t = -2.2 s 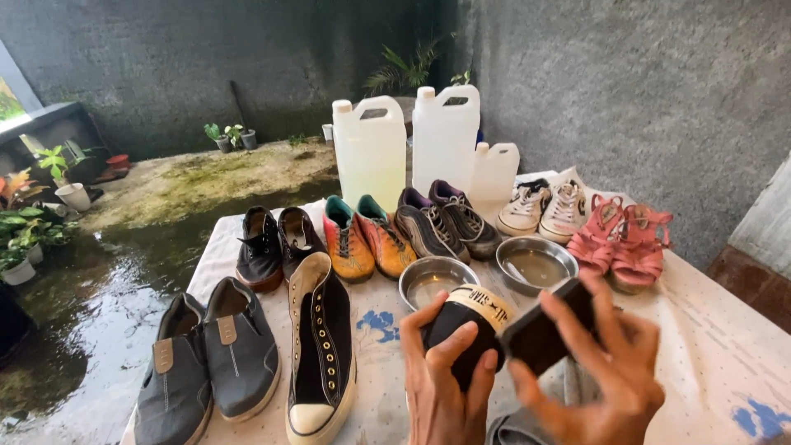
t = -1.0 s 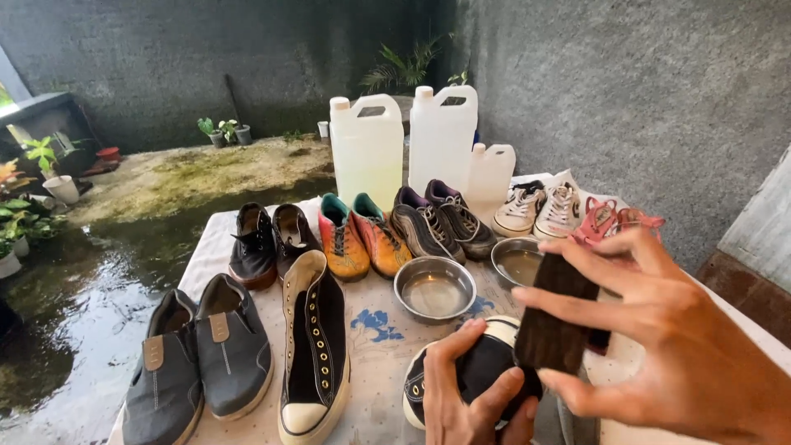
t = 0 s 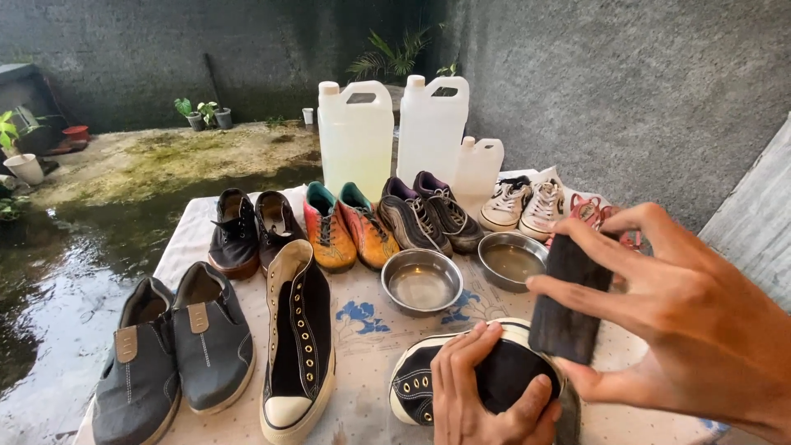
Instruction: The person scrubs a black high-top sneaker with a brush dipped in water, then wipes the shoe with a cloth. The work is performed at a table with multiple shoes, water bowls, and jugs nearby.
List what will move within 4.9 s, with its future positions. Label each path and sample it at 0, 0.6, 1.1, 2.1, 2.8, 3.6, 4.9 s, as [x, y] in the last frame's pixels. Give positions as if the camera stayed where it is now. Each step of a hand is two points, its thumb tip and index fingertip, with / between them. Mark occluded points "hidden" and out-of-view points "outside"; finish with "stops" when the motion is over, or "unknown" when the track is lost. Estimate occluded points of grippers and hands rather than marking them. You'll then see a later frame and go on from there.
black high-top sneaker: [484, 376] [488, 379] [496, 384] [499, 388] [478, 371] [466, 342] [460, 350]
dark rectangular scrub brush: [571, 298] [575, 308] [575, 301] [594, 314] [578, 314] [553, 300] [534, 334]
left hand: [550, 386]/[541, 366] [554, 389]/[511, 342] [560, 388]/[511, 342] [558, 406]/[508, 351] [521, 396]/[505, 371] [489, 335]/[475, 310] [470, 312]/[477, 294]
right hand: [560, 354]/[533, 285] [568, 372]/[530, 297] [577, 364]/[534, 293] [596, 374]/[549, 300] [573, 372]/[550, 290] [522, 331]/[549, 277] [516, 377]/[505, 305]

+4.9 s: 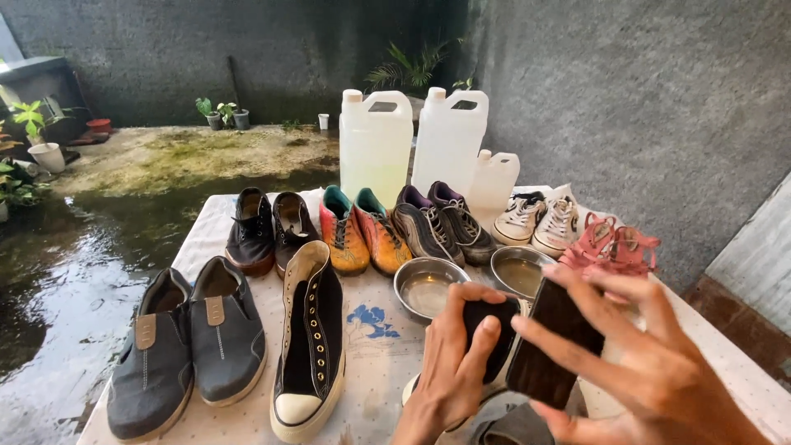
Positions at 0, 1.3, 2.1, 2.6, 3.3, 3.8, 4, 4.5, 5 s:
black high-top sneaker: [480, 352] [479, 349] [490, 352] [491, 343] [500, 348] [506, 351] [509, 352] stops
dark rectangular scrub brush: [556, 340] [564, 309] [578, 332] [581, 323] [590, 315] [595, 313] [595, 322] [588, 345] [591, 327]
left hand: [492, 315]/[498, 300] [481, 298]/[494, 289] [497, 300]/[508, 293] [499, 296]/[510, 289] [520, 307]/[528, 297] [520, 306]/[528, 297] [523, 310]/[532, 299] [524, 310]/[534, 302] [529, 314]/[537, 307]
right hand: [535, 383]/[529, 310] [532, 355]/[547, 297] [552, 359]/[565, 308] [548, 362]/[565, 311] [554, 347]/[572, 297] [564, 346]/[573, 295] [558, 365]/[570, 299] [559, 373]/[569, 316] [572, 361]/[572, 303]

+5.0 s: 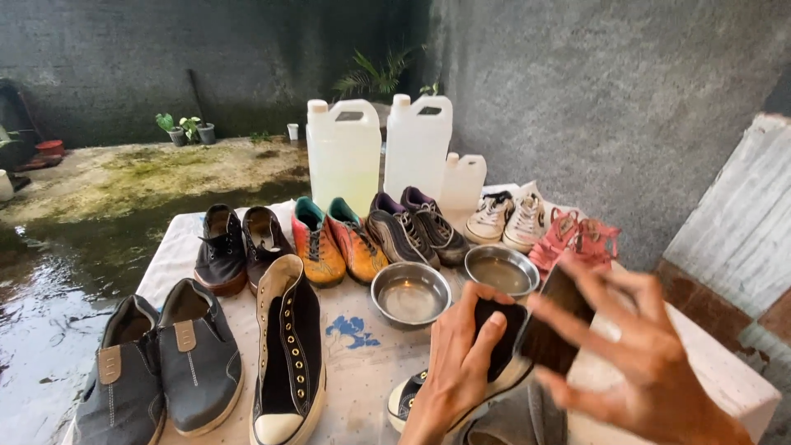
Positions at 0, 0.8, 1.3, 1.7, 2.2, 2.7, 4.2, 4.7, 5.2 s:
black high-top sneaker: [484, 356] [480, 371] [458, 377] [437, 353] [425, 352] [429, 353] [449, 345] [440, 377] [409, 365]
dark rectangular scrub brush: [556, 321] [544, 325] [514, 335] [486, 309] [492, 296] [503, 309] [519, 364] [516, 341] [479, 329]
left hand: [498, 314]/[507, 306] [475, 331]/[489, 319] [440, 348]/[455, 330] [417, 319]/[436, 305] [417, 313]/[422, 304] [427, 311]/[430, 301] [451, 306]/[451, 300] [430, 352]/[436, 334] [393, 334]/[402, 320]
right hand: [541, 355]/[537, 300] [535, 349]/[513, 293] [513, 358]/[480, 307] [491, 326]/[469, 280] [480, 341]/[479, 271] [483, 348]/[487, 286] [498, 393]/[516, 347] [502, 392]/[506, 316] [470, 353]/[472, 296]

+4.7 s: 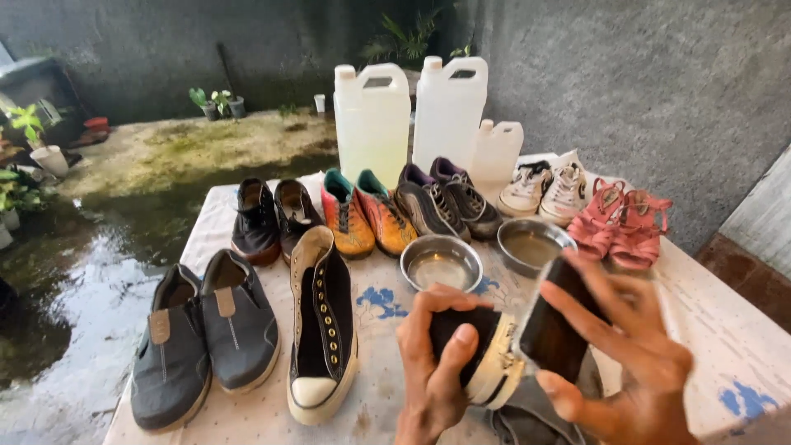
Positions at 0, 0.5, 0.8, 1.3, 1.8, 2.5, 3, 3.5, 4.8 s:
black high-top sneaker: [476, 356] [442, 342] [438, 347] [443, 353] [464, 369] [486, 371] [486, 360] [500, 355] [493, 347]
dark rectangular scrub brush: [559, 321] [518, 308] [516, 306] [510, 328] [532, 329] [534, 327] [546, 343] [582, 344] [575, 329]
left hand: [466, 331]/[471, 312] [426, 310]/[436, 296] [415, 313]/[426, 297] [428, 324]/[439, 306] [458, 340]/[467, 322] [471, 347]/[477, 331] [484, 336]/[487, 322] [503, 321]/[504, 307] [492, 309]/[490, 298]
right hand: [541, 373]/[548, 296] [507, 333]/[510, 273] [502, 334]/[509, 272] [511, 337]/[491, 286] [547, 342]/[490, 296] [534, 324]/[494, 300] [566, 355]/[508, 307] [621, 375]/[533, 315] [583, 341]/[529, 291]

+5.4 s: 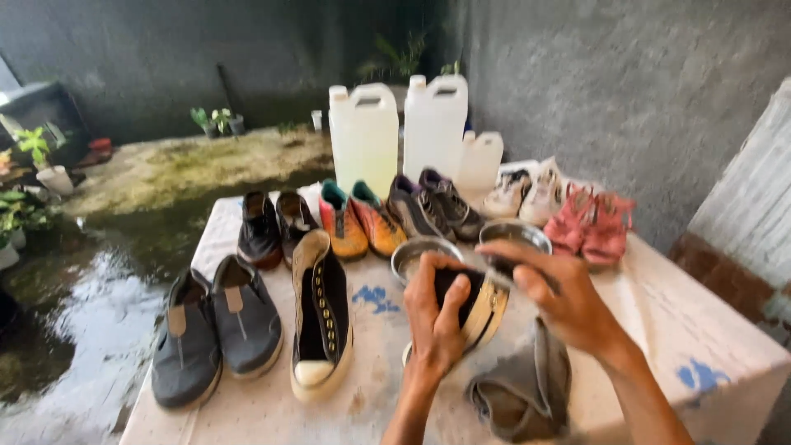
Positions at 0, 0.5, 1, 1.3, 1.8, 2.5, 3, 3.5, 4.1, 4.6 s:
black high-top sneaker: [467, 311] [451, 314] [458, 315] [464, 320] [472, 316] [471, 317] [469, 313] stops
dark rectangular scrub brush: [509, 267] [493, 287] [517, 277] [528, 279] [541, 253] [532, 283] [540, 287] [542, 294] [552, 279] [556, 292]
left hand: [461, 276]/[459, 273] [458, 276]/[457, 272] [459, 275]/[469, 274] [466, 281]/[476, 280] [465, 281]/[477, 281] [469, 283]/[479, 281] [471, 276]/[480, 276] [468, 274]/[477, 273] stops
right hand: [514, 274]/[477, 254] [494, 311]/[462, 266] [507, 316]/[482, 261] [512, 321]/[491, 266] [518, 288]/[505, 244] [509, 322]/[495, 268] [508, 325]/[501, 268] [508, 328]/[507, 273] [508, 317]/[515, 272] [505, 327]/[521, 278]

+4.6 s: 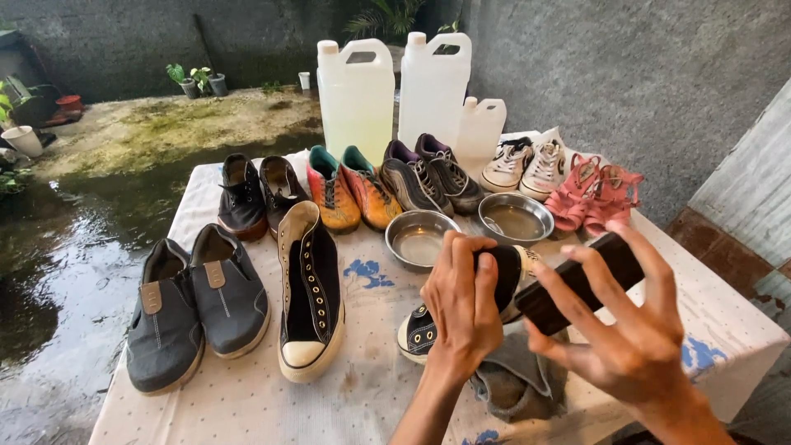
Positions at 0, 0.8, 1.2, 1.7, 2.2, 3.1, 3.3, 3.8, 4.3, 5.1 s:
black high-top sneaker: [480, 297] [478, 288] [482, 289] [488, 293] [490, 286] [477, 275] [477, 276] [479, 277] [486, 274] [488, 282]
dark rectangular scrub brush: [580, 282] [562, 283] [565, 293] [572, 277] [578, 273] [561, 279] [555, 282] [560, 277] [567, 272] [566, 274]
left hand: [481, 256]/[487, 250] [466, 260]/[473, 248] [471, 261]/[478, 249] [478, 266]/[484, 253] [479, 264]/[482, 249] [468, 267]/[462, 249] [467, 271]/[456, 251] [470, 273]/[462, 251] [476, 273]/[468, 251] [481, 277]/[479, 254]
right hand: [517, 317]/[542, 265] [505, 311]/[535, 269] [509, 321]/[545, 270] [514, 308]/[542, 261] [520, 300]/[546, 266] [520, 290]/[548, 265] [516, 291]/[544, 267] [525, 279]/[555, 250] [526, 281]/[552, 259] [525, 285]/[553, 252]

